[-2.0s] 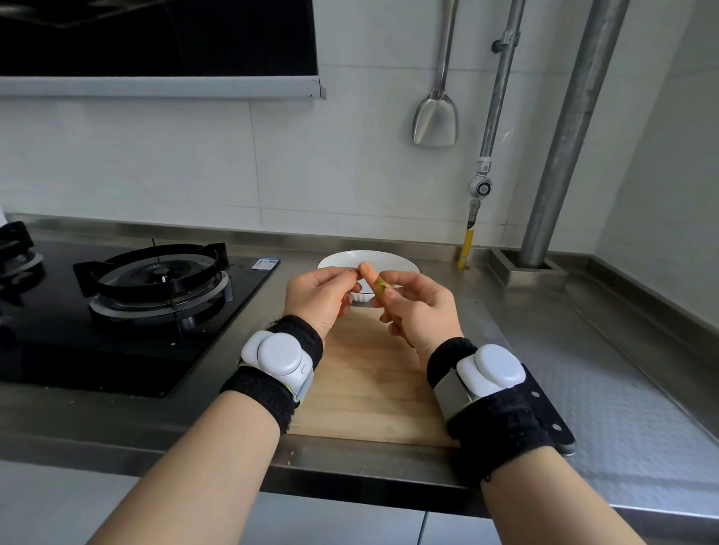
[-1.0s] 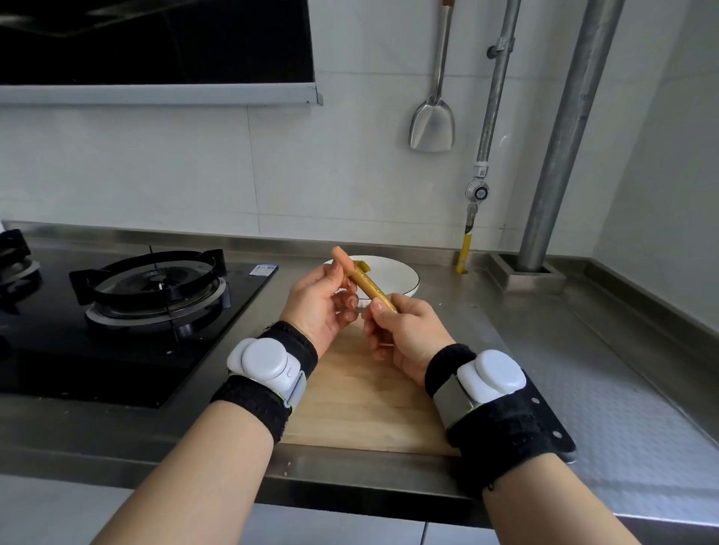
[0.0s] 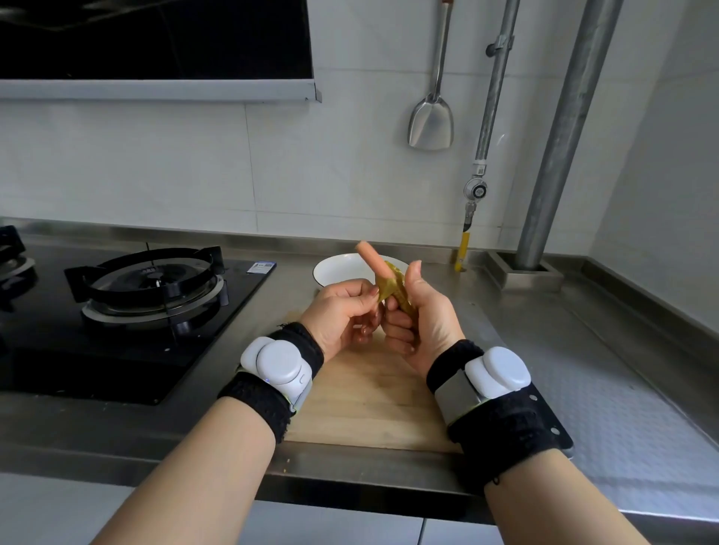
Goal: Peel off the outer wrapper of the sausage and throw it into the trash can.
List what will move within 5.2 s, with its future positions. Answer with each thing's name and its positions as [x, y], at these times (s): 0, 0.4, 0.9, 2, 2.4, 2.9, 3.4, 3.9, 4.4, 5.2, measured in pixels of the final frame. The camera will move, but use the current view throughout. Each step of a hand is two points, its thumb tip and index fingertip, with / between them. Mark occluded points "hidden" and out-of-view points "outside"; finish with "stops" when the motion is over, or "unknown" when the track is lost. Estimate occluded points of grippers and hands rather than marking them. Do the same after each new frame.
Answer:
pink sausage: [384, 273] [362, 280] [362, 282] [379, 271] [370, 287] [385, 289] [383, 295] [382, 293] [389, 302] [387, 303]
yellow sausage wrapper: [392, 289] [369, 293] [366, 296] [377, 297] [380, 304] [364, 298] [348, 287] [340, 286] stops
left hand: [377, 292]/[375, 310] [356, 268]/[376, 282] [349, 262]/[375, 284] [357, 267]/[371, 293] [363, 289]/[374, 291] [371, 291]/[355, 298] [369, 287]/[359, 295] [352, 284]/[344, 293] [352, 279]/[338, 289] [350, 287]/[328, 300]
right hand: [411, 259]/[367, 286] [381, 280]/[359, 313] [381, 293]/[375, 312] [372, 298]/[381, 291] [363, 306]/[377, 299] [370, 294]/[370, 294] [366, 302]/[365, 283] [368, 296]/[367, 285] [356, 296]/[371, 285] [360, 296]/[360, 285]

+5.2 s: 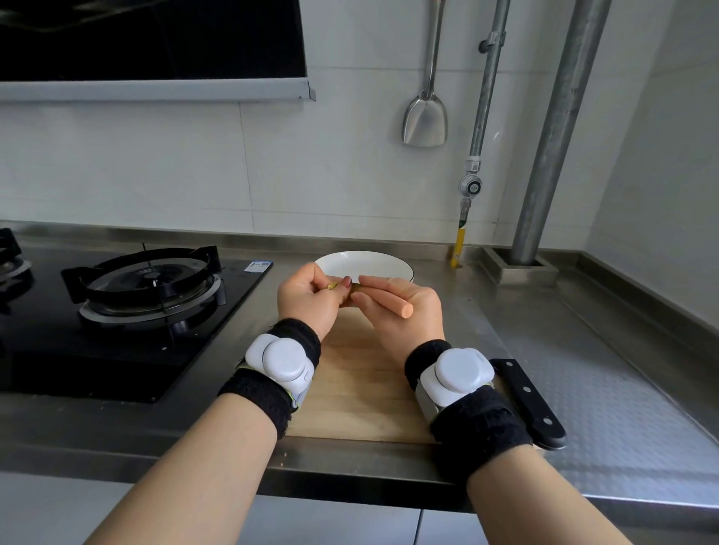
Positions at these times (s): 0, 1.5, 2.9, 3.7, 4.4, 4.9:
pink sausage: [382, 299] [390, 295] [386, 295] [383, 290] [389, 289] [362, 326]
yellow sausage wrapper: [338, 285] [332, 285] [321, 278] [313, 280] [301, 280] [302, 282]
left hand: [346, 284]/[324, 297] [356, 282]/[346, 291] [343, 273]/[331, 283] [324, 270]/[315, 288] [302, 272]/[297, 280] [314, 285]/[315, 273]
right hand: [355, 292]/[356, 281] [360, 291]/[367, 279] [360, 293]/[366, 286] [363, 290]/[371, 282] [374, 285]/[383, 283] [361, 326]/[362, 323]

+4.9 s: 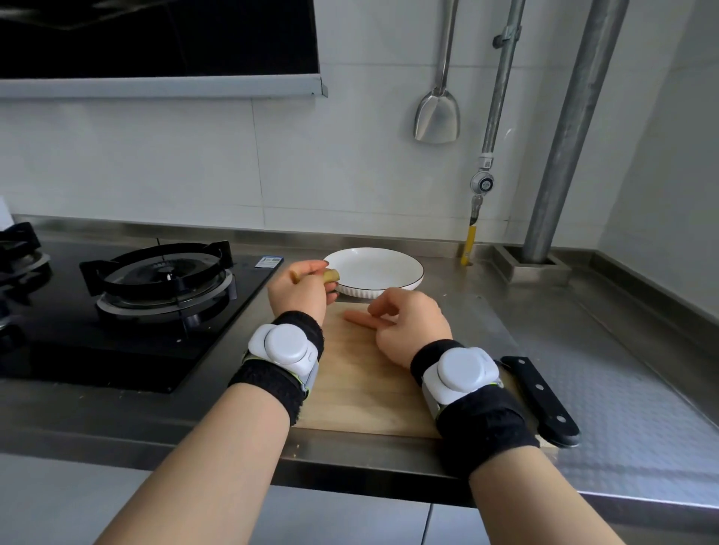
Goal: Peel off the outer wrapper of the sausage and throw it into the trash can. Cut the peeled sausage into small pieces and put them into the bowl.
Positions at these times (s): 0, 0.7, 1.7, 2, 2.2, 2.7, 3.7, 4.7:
pink sausage: [373, 321] [366, 318] [383, 328] [383, 328] [383, 328] [383, 328] [383, 328] [392, 328]
yellow sausage wrapper: [317, 275] [318, 289] outside outside outside outside outside hidden
black-handled cleaver: [506, 348] [506, 348] [506, 348] [506, 348] [506, 348] [506, 348] [506, 348] [468, 334]
left hand: [326, 280]/[327, 268] [339, 294]/[341, 288] outside outside outside outside [225, 499]/[246, 505] [375, 327]/[386, 323]
right hand: [373, 321]/[374, 318] [365, 310]/[377, 299] outside outside outside outside [207, 423]/[218, 475] [486, 352]/[502, 338]

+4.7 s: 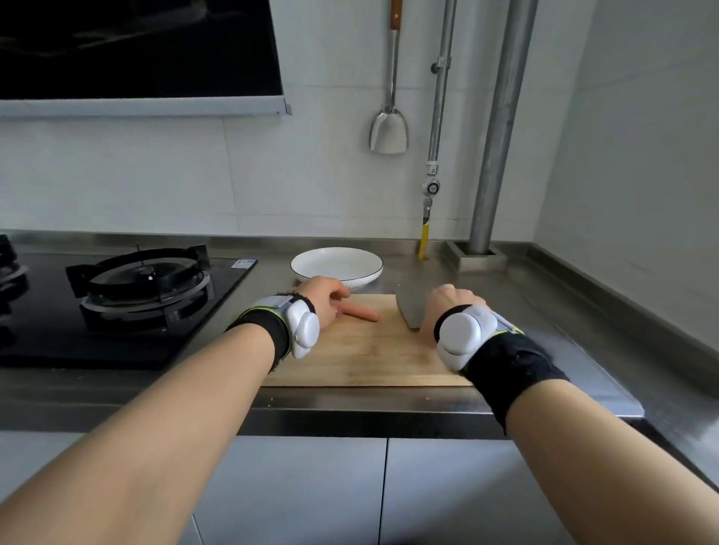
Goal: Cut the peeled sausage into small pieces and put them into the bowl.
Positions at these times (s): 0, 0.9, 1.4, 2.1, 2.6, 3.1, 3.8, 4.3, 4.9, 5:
pink sausage: [352, 309] [325, 310] stops
black-handled cleaver: [416, 311] [349, 287] [345, 276] [338, 283] [337, 289] [339, 288] [332, 283] [333, 288] stops
left hand: [337, 309]/[346, 305] [325, 310]/[319, 310] stops
right hand: [427, 323]/[441, 311] [378, 299]/[383, 283] [380, 286]/[379, 287] [371, 290]/[371, 287] [369, 292]/[369, 295] [369, 295]/[370, 294] [367, 292]/[366, 290] [365, 291]/[367, 295] [371, 298]/[370, 300] [371, 294]/[370, 296]

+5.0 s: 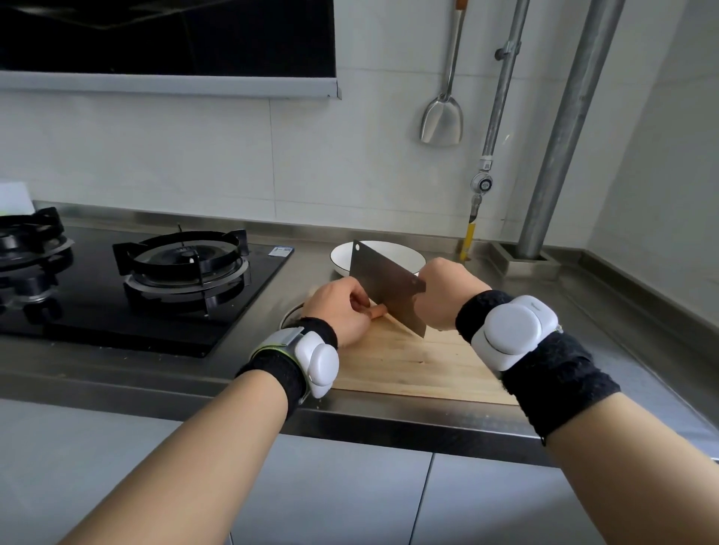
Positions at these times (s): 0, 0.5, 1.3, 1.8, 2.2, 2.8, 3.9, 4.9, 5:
black-handled cleaver: [389, 287] [387, 276] [387, 282] [387, 289] [387, 291] [384, 280] [382, 293] [425, 279] [425, 279]
left hand: [385, 306]/[364, 306] [383, 308]/[367, 306] [385, 305]/[358, 299] [387, 309]/[364, 310] [389, 309]/[364, 309] [381, 307]/[361, 306] [365, 306]/[358, 302] [365, 255]/[373, 266] [380, 252]/[400, 276]
right hand: [425, 296]/[422, 297] [425, 284]/[426, 289] [421, 292]/[422, 290] [423, 297]/[421, 296] [425, 299]/[423, 301] [422, 289]/[424, 295] [421, 304]/[420, 302] [442, 306]/[436, 308] [442, 307]/[435, 310]

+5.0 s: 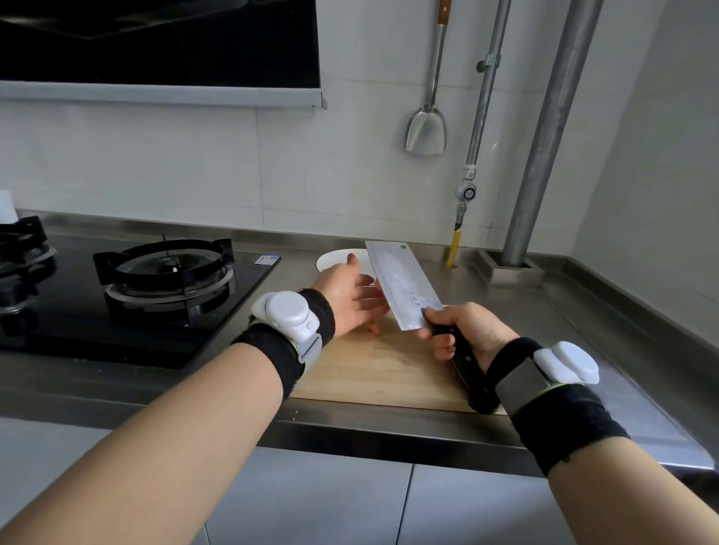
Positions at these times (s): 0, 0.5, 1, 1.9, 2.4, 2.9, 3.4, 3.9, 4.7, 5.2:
pink sausage: hidden [336, 317] [336, 317] [336, 317] [336, 317] [336, 317] [336, 317] [336, 317] [335, 328] [360, 321]
black-handled cleaver: [406, 288] [418, 292] [415, 312] [408, 321] [410, 324] [412, 307] [393, 267] [400, 258] [382, 292] [382, 297]
small sausage pieces: [374, 328] [374, 328] [374, 328] [374, 328] [387, 328] [392, 311] [377, 274] [366, 280] hidden hidden
left hand: [362, 261]/[381, 284] [342, 274]/[348, 274] [352, 295]/[362, 297] [361, 337]/[366, 300] [386, 333]/[384, 309] [398, 316]/[391, 294] [380, 275]/[373, 262] [356, 258]/[362, 260] [339, 334]/[335, 328] [375, 314]/[359, 309]
right hand: [423, 315]/[416, 318] [431, 315]/[423, 315] [432, 328]/[425, 334] [431, 341]/[424, 344] [430, 342]/[425, 346] [425, 325]/[418, 328] [402, 280]/[397, 280] [409, 273]/[404, 271] [421, 299]/[412, 311] [419, 298]/[417, 311]

